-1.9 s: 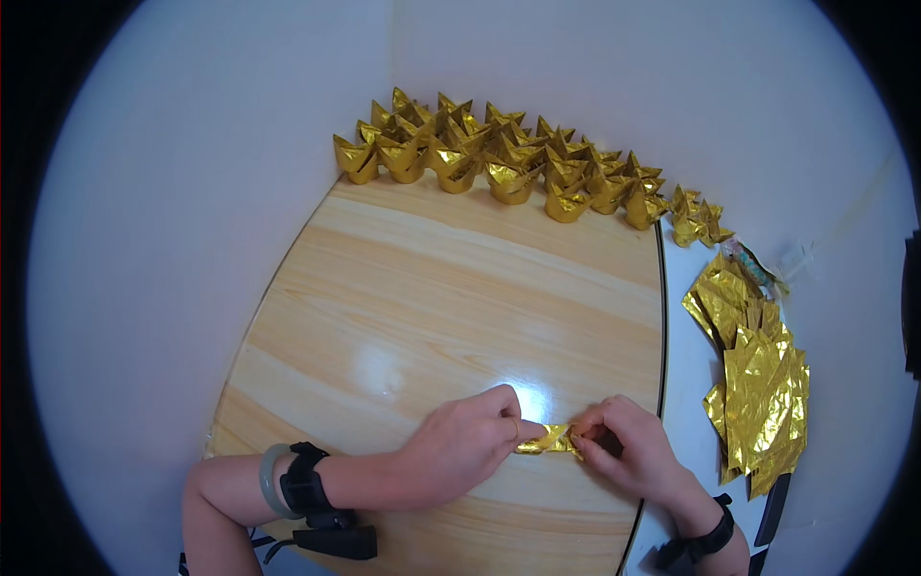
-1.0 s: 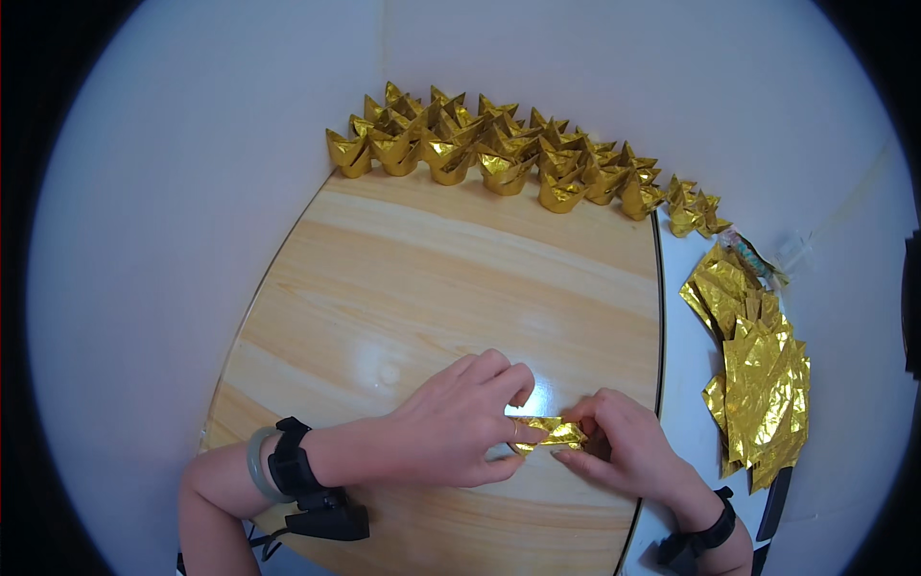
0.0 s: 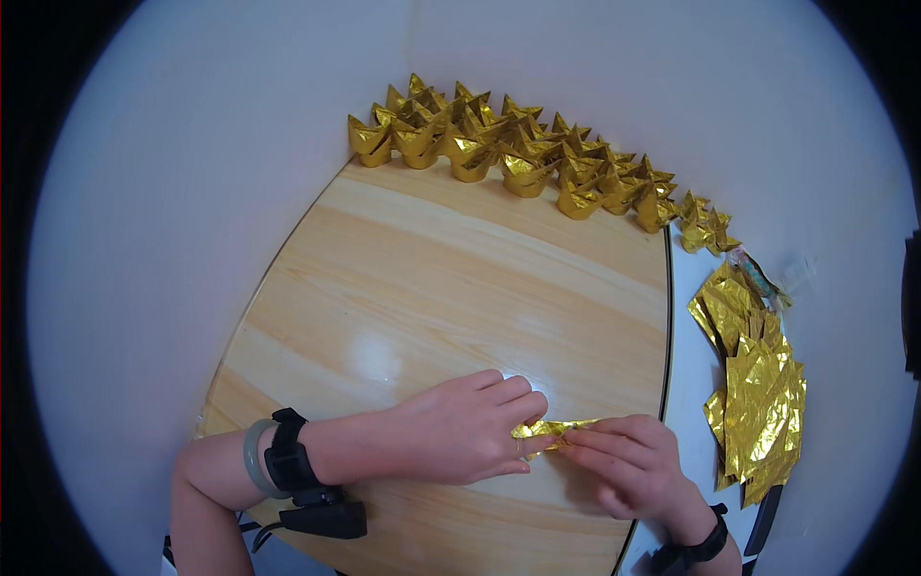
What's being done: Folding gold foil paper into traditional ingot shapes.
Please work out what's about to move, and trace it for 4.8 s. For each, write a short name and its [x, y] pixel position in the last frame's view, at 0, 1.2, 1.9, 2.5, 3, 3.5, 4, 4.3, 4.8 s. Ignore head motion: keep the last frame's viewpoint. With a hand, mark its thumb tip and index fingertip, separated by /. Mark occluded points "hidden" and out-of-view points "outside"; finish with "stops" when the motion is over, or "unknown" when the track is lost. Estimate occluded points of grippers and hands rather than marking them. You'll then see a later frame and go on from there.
folded gold foil paper: [551, 432] [547, 436] [558, 436] [561, 454] [552, 446] [553, 449] [551, 446] stops
left hand: [518, 471]/[544, 440] [499, 460]/[519, 456] [516, 451]/[548, 435] [528, 453]/[527, 436] [515, 487]/[533, 454] [509, 502]/[556, 469] [501, 492]/[543, 477] [499, 493]/[536, 478] [506, 491]/[545, 479]
right hand: [595, 468]/[574, 444] [591, 490]/[561, 463] [569, 534]/[564, 428] [588, 505]/[591, 430] [589, 502]/[590, 449] [589, 505]/[588, 438] [580, 483]/[571, 473] [573, 472]/[573, 456] [567, 466]/[576, 440]

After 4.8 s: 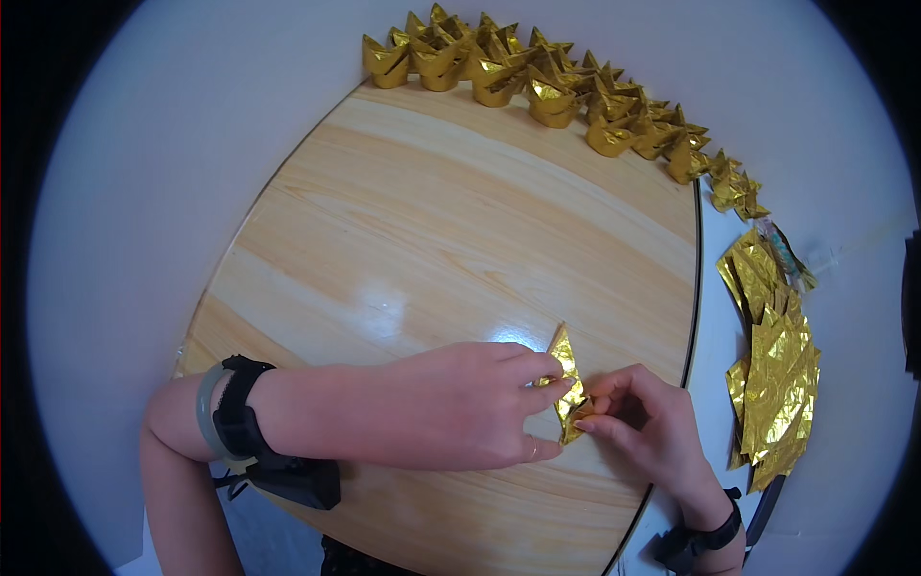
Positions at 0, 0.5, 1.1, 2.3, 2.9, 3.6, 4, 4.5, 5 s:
folded gold foil paper: [570, 392] [572, 387] [572, 425] [554, 417] [562, 415] [564, 416] [552, 422] [564, 425] [603, 410]
left hand: [515, 447]/[559, 437] [513, 446]/[561, 419] [541, 410]/[564, 394] [524, 433]/[540, 396] [525, 409]/[553, 387] [533, 415]/[536, 406] [545, 423]/[550, 399] [557, 428]/[561, 408] [577, 409]/[583, 400]
right hand: [582, 424]/[594, 395] [579, 419]/[596, 387] [580, 412]/[591, 398] [569, 443]/[570, 410] [574, 436]/[584, 393] [575, 425]/[581, 391] [574, 415]/[588, 392] [576, 426]/[590, 412] [574, 432]/[596, 396]

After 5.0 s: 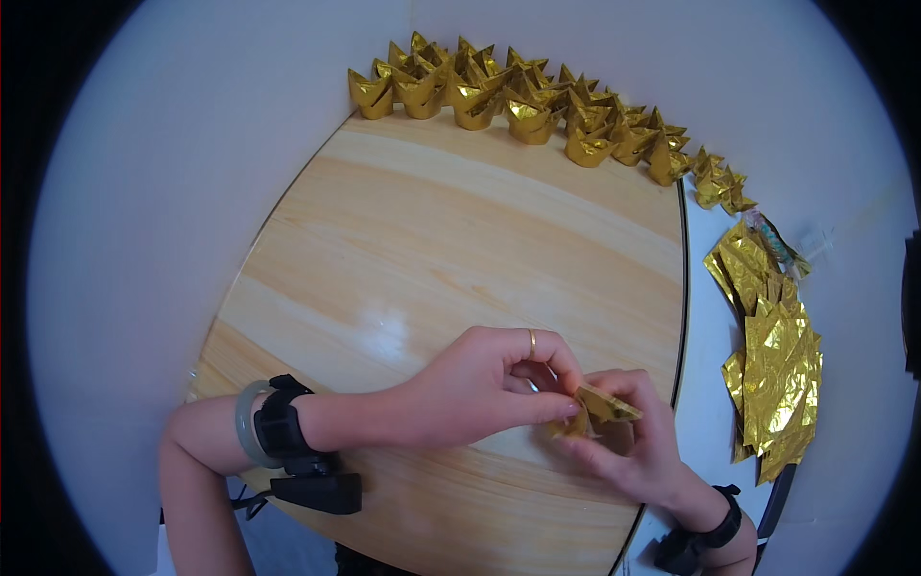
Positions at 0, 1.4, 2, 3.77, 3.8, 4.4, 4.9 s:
folded gold foil paper: [593, 409] [544, 424] [550, 427] [538, 419] stops
left hand: [566, 410]/[572, 401] [527, 442]/[539, 401] [527, 439]/[539, 402] [521, 406]/[516, 399] [520, 406]/[516, 399] [527, 407]/[517, 396] [517, 406]/[505, 394]
right hand: [568, 432]/[586, 397] [585, 453]/[567, 447] [585, 467]/[575, 460] [569, 423]/[574, 396] [570, 421]/[573, 394] [564, 450]/[555, 409] [556, 491]/[555, 407]

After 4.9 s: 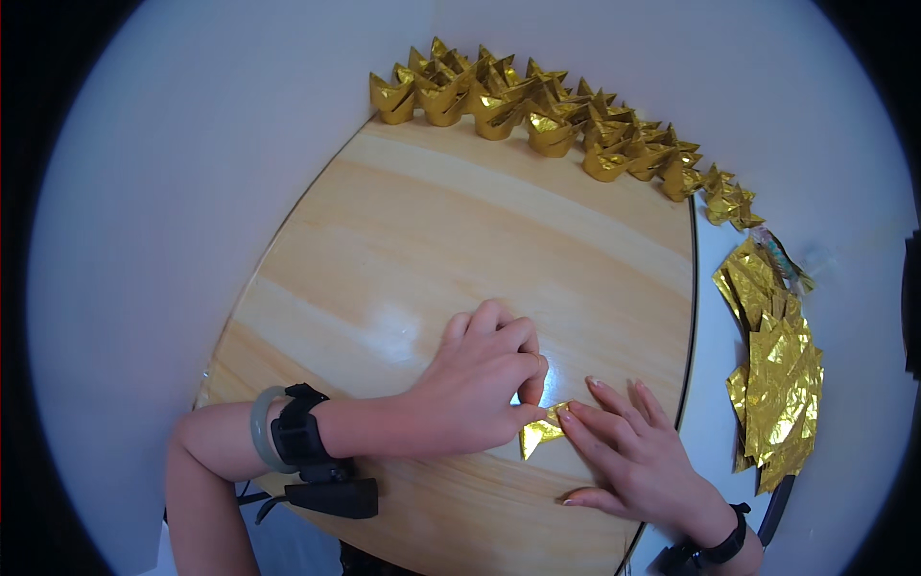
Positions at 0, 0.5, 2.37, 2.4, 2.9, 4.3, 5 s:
folded gold foil paper: [545, 429] [544, 427] [556, 408] [556, 407] [571, 449] stops
left hand: [530, 416]/[519, 404] [534, 417]/[536, 388] [546, 420]/[543, 399] [546, 421]/[545, 400] [571, 459]/[553, 441] [576, 442]/[563, 425] [576, 444]/[571, 425]
right hand: [564, 499]/[567, 417] [563, 443]/[560, 399] [562, 432]/[580, 402] [562, 435]/[579, 405] [573, 434]/[576, 433] [582, 424]/[593, 433] [582, 426]/[600, 437]

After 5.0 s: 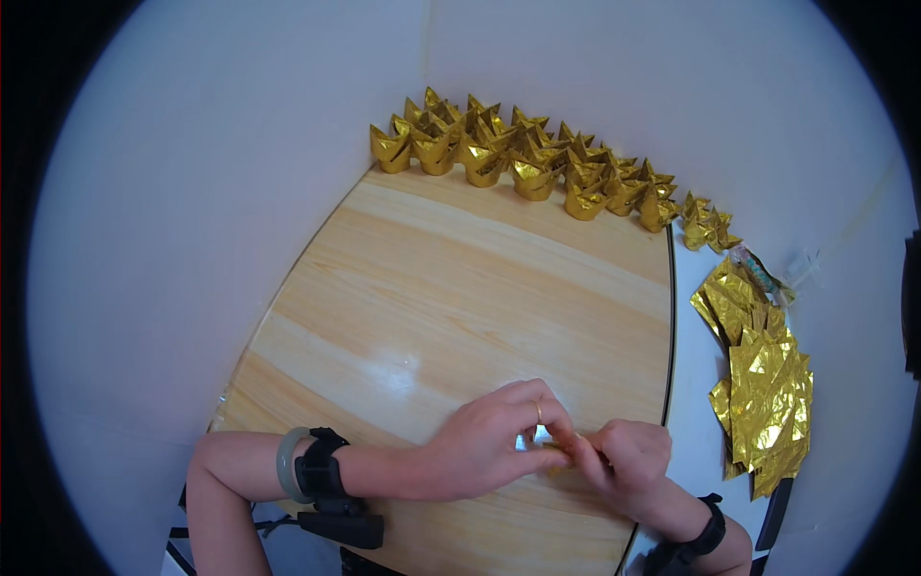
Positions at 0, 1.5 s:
folded gold foil paper: [561, 458] [573, 423]
left hand: [564, 457]/[558, 440] [555, 434]/[545, 412]
right hand: [569, 441]/[586, 451] [593, 423]/[568, 404]

